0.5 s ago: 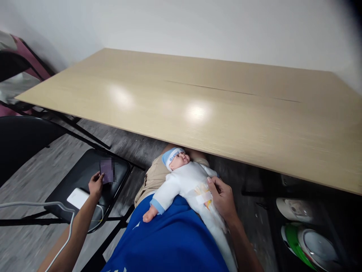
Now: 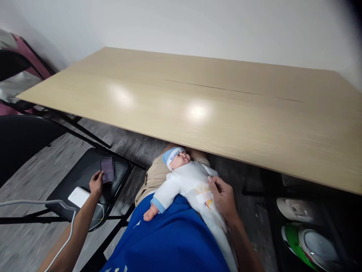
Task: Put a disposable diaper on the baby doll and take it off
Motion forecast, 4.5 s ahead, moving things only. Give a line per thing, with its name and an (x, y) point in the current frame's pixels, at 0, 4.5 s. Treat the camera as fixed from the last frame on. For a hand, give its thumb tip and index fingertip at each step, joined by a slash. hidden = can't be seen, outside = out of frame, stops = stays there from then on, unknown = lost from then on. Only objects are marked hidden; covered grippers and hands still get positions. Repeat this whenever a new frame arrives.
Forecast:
white disposable diaper: (205, 199) (217, 206)
right hand: (208, 178)/(214, 191) (220, 185)/(216, 184)

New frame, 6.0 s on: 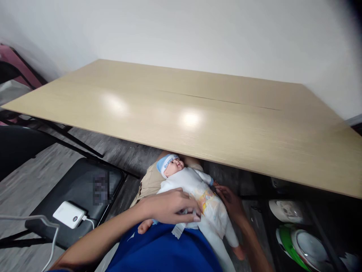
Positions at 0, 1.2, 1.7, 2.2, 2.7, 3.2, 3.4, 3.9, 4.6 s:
baby doll in white outfit: (188, 186) (187, 185) (183, 183) (183, 189) (181, 187) (193, 204) (215, 185) (211, 154) (205, 104)
white disposable diaper: (209, 210) hidden hidden (233, 237) (233, 237) (233, 237) (233, 237) (233, 237) hidden
left hand: (197, 228)/(198, 223) (234, 215)/(232, 202) (237, 211)/(235, 193) (228, 243)/(231, 221) (210, 237)/(217, 223) (160, 210)/(156, 179) (172, 179)/(176, 151) (180, 135)/(180, 122) (185, 93)/(177, 90)

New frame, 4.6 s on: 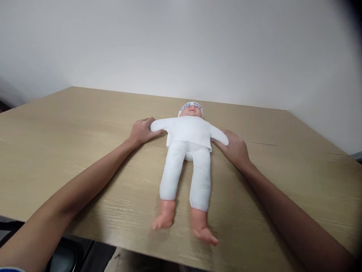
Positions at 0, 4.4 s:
baby doll in white outfit: (189, 138) (183, 132)

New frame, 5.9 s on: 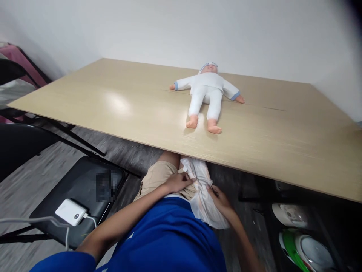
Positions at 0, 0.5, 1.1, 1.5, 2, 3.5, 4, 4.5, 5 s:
baby doll in white outfit: (208, 87) (208, 87) (208, 87) (208, 87) (208, 87) hidden hidden (205, 77) (208, 83)
white disposable diaper: (203, 193) (209, 213) (203, 176) (200, 176) (196, 158) (204, 125) (204, 114) stops
left hand: (197, 181)/(189, 183) (213, 215)/(203, 186) (196, 164)/(191, 160) (194, 167)/(188, 162) (178, 152)/(178, 156) unknown
right hand: (207, 185)/(208, 187) (216, 201)/(216, 194) (210, 166)/(216, 166) (209, 159)/(216, 148) (190, 145)/(192, 132) (196, 108)/(197, 100) (206, 101)/(203, 102) unknown

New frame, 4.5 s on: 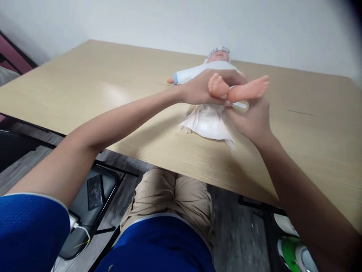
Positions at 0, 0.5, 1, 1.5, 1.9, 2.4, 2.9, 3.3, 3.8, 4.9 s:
baby doll in white outfit: (214, 72) (217, 80) (216, 81) (219, 78) (220, 87) stops
white disposable diaper: (208, 121) (208, 121) (208, 121) (208, 121) (211, 120) (221, 83) (214, 98) (216, 105) (215, 109) (212, 103)
left hand: (231, 108)/(248, 91) (186, 117)/(198, 112) (180, 120)/(197, 117) (181, 117)/(195, 119) (195, 135)/(197, 120) unknown

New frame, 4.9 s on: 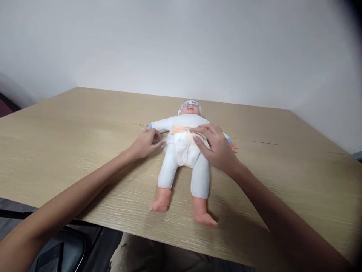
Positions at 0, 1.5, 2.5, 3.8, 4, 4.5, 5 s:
baby doll in white outfit: (187, 132) (187, 132) (187, 132) (187, 132) (187, 132) (189, 132) (223, 210)
white disposable diaper: (186, 146) (186, 148) (188, 146) (188, 149) (189, 149) (190, 149) (252, 240)
left hand: (166, 141)/(161, 139) (178, 124)/(174, 127) (184, 164)/(175, 162) (182, 154)/(183, 154) (175, 153)/(175, 150) (172, 130)/(168, 120) (173, 198)/(161, 175)
right hand: (196, 137)/(188, 130) (187, 130)/(181, 120) (190, 166)/(192, 164) (195, 159)/(196, 161) (202, 164)/(201, 163) (210, 135)/(215, 126) (244, 172)/(231, 152)

